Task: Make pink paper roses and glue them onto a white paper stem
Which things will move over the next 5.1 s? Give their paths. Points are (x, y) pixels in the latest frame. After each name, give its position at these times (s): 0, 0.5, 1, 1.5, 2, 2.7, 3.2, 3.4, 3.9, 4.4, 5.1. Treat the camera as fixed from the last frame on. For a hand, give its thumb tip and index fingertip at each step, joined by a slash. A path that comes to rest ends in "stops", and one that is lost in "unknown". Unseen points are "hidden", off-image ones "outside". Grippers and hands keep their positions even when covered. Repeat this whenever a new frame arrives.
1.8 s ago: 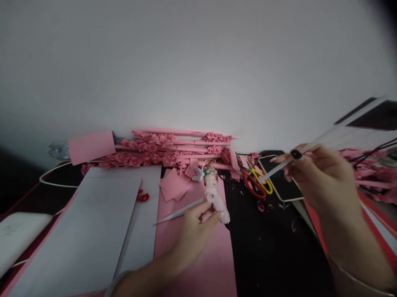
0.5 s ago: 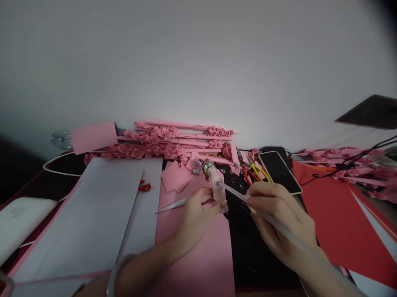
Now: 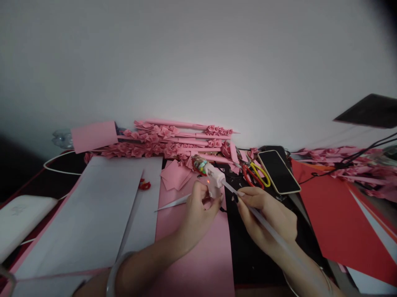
pink hot glue gun: (212, 175) (215, 173) (216, 173) (217, 173) (217, 174) (244, 179) (241, 183) (235, 188) (231, 191) (232, 191) (224, 187)
long translucent glue stick: (276, 236) (291, 230) (285, 230) (285, 231) (290, 230) (282, 241) (312, 209) (298, 200) (286, 198) (290, 196) (235, 245)
white paper cone stem: (176, 203) (176, 203) (176, 203) (176, 203) (176, 203) (176, 203) (193, 198) (195, 193) (195, 194) (195, 195) (187, 184)
left hand: (222, 195)/(212, 195) (218, 197)/(213, 194) (217, 198)/(212, 195) (217, 198)/(212, 194) (217, 198)/(213, 195) (220, 206)/(225, 198) (186, 200)/(185, 202) (190, 198)/(189, 204) (191, 200)/(191, 209) (190, 200)/(190, 211) (184, 190)/(179, 200)
right hand: (240, 199)/(241, 207) (248, 198)/(255, 203) (247, 200)/(252, 205) (246, 200)/(251, 205) (247, 197)/(253, 202) (231, 191)/(223, 189) (236, 194)/(241, 199) (232, 198)/(236, 204) (228, 201)/(232, 207) (230, 201)/(229, 200) (239, 193)/(232, 180)

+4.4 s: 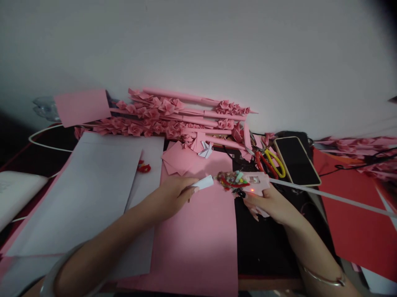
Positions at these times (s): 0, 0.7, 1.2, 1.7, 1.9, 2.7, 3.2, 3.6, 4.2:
pink hot glue gun: (246, 182) (234, 176) (235, 171) stops
long translucent glue stick: (332, 197) (246, 242) (249, 250) stops
white paper cone stem: (201, 184) (193, 171) (191, 169) (190, 171) (195, 174) (206, 191) (208, 187) (208, 192) (205, 191)
small pink paper rose: hidden hidden hidden (202, 135) (221, 162) (219, 185) (218, 178) (221, 185) (216, 186)
left hand: (195, 188)/(194, 199) (188, 176)/(183, 186) (187, 174)/(183, 186) (187, 175)/(184, 186) (191, 180)/(195, 186) (201, 199)/(214, 192) (201, 192)/(212, 183) (203, 198)/(214, 188) (201, 196)/(213, 193)
right hand: (241, 193)/(239, 190) (251, 184)/(244, 168) (206, 136)/(198, 136) (206, 140)/(199, 137) (228, 167)/(224, 164) (226, 190)/(224, 186) (231, 190)/(230, 179) (232, 192)/(230, 187) (225, 192)/(223, 195)

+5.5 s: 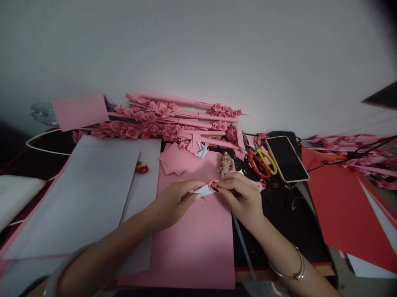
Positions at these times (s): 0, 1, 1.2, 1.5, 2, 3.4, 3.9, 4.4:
pink hot glue gun: (228, 167) (228, 167) (228, 167) (228, 167) (228, 167) (231, 186) stops
long translucent glue stick: (243, 242) (243, 242) (243, 242) (243, 242) (243, 242) (313, 215) (305, 204) (313, 212)
white paper cone stem: (203, 191) (200, 192) (197, 188) (198, 186) (185, 186) (185, 201) (186, 203) (186, 205)
small pink paper rose: (213, 186) (208, 185) (204, 181) (197, 180) (190, 174) stops
left hand: (198, 195)/(211, 188) (198, 192)/(206, 194) (198, 186)/(205, 191) (199, 183)/(201, 193) (195, 173)/(195, 184) (192, 172)/(192, 181) stops
right hand: (218, 187)/(216, 188) (219, 190)/(215, 176) (231, 182)/(221, 176) (235, 182)/(222, 177) (240, 179)/(226, 175) (224, 195)/(218, 191) (226, 191)/(226, 196) (227, 191)/(231, 199)

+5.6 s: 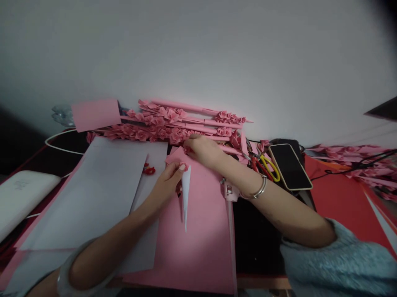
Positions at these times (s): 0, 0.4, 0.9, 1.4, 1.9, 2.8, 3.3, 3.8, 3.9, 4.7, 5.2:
white paper cone stem: (185, 193) (185, 193) (186, 193) (186, 194) (194, 204) (202, 208) (200, 209) (205, 210) (205, 210) (206, 183) (214, 186)
small pink paper rose: (184, 167) (184, 167) (184, 167) (183, 167) (194, 174) (199, 180) (199, 182) (200, 183) (200, 183) (201, 175) (203, 178)
small pink paper rose: hidden hidden hidden (196, 144) (207, 176) (204, 180) (203, 181) (204, 183) (204, 183) (205, 173) (207, 175)
left hand: (188, 165)/(187, 170) (187, 165)/(187, 172) (187, 165)/(187, 173) (187, 165)/(186, 174) (197, 174)/(195, 181) (201, 181)/(200, 189) (202, 183)/(199, 190) (205, 180)/(200, 188) (205, 181)/(201, 189) (201, 179)/(202, 176) (195, 171)/(202, 173)
right hand: (192, 149)/(188, 149) (213, 147)/(208, 147) (190, 140)/(188, 145) (196, 142)/(192, 146) (214, 176)/(211, 176) (215, 181)/(211, 183) (215, 182)/(210, 185) (214, 184)/(208, 187) (213, 184)/(208, 187) (210, 187)/(210, 181) (214, 191)/(218, 203)

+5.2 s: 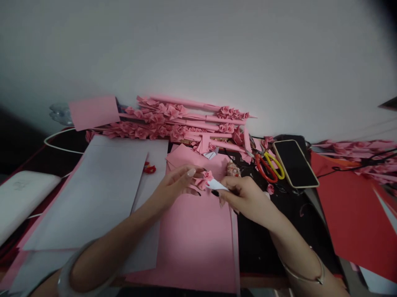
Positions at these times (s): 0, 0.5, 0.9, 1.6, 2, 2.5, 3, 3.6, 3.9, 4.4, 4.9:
pink hot glue gun: (233, 171) (233, 171) (233, 171) (233, 171) (233, 171) (233, 171) (233, 171) (233, 171) (233, 171) (235, 182) (250, 180)
long translucent glue stick: (236, 250) (236, 250) (236, 250) (236, 250) (236, 250) (236, 250) (236, 250) (236, 250) (236, 250) (236, 245) (322, 238)
white paper cone stem: (216, 186) (213, 196) (214, 194) (213, 194) (213, 195) (213, 193) (213, 194) (217, 189) (207, 187) (192, 165) (196, 175)
small pink paper rose: (205, 177) (201, 199) (202, 197) (202, 196) (202, 197) (201, 197) (201, 195) (211, 161) (208, 159) (195, 145) (200, 154)
small pink paper rose: (209, 174) (203, 187) (204, 186) (203, 187) (204, 188) (204, 185) (204, 188) (220, 162) (214, 161) (202, 147) (207, 157)
left hand: (196, 170)/(204, 172) (209, 193)/(208, 193) (210, 194)/(209, 190) (209, 193)/(209, 187) (209, 191)/(208, 188) (209, 189)/(210, 186) (207, 189)/(210, 186) (217, 198)/(217, 205) (212, 195)/(214, 191) (197, 175)/(195, 173) (201, 179)/(197, 186)
right hand: (217, 190)/(222, 203) (218, 201)/(222, 213) (218, 200)/(223, 213) (218, 200)/(224, 214) (218, 201)/(224, 214) (218, 200)/(225, 214) (217, 200)/(225, 214) (214, 183)/(216, 191) (217, 186)/(216, 188) (246, 194)/(240, 181) (240, 190)/(239, 194)

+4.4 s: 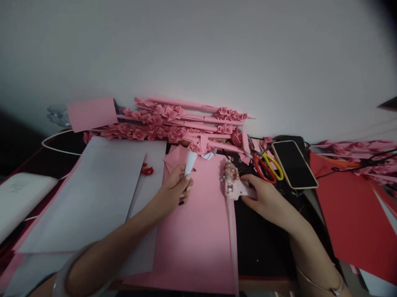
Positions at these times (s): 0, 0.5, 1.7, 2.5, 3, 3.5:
pink hot glue gun: (233, 183) (247, 181) (239, 185) (240, 186) (237, 187) (233, 170)
long translucent glue stick: (234, 247) (319, 240) (318, 234) (319, 234) (320, 233) (225, 230)
white paper cone stem: (190, 167) (193, 177) (199, 187) (199, 187) (198, 186) (176, 165)
small pink paper rose: (193, 146) (197, 156) (203, 161) (203, 161) (201, 160) (172, 141)
small pink paper rose: (199, 148) (204, 159) (209, 164) (209, 164) (207, 162) (179, 141)
left hand: (194, 176)/(193, 174) (199, 181)/(194, 187) (204, 189)/(196, 197) (205, 188)/(196, 197) (203, 187)/(196, 195) (182, 167)/(182, 177)
right hand: (244, 195)/(238, 182) (238, 192)/(236, 195) (234, 193)/(234, 207) (234, 193)/(233, 206) (232, 195)/(234, 208) (241, 183)/(240, 168)

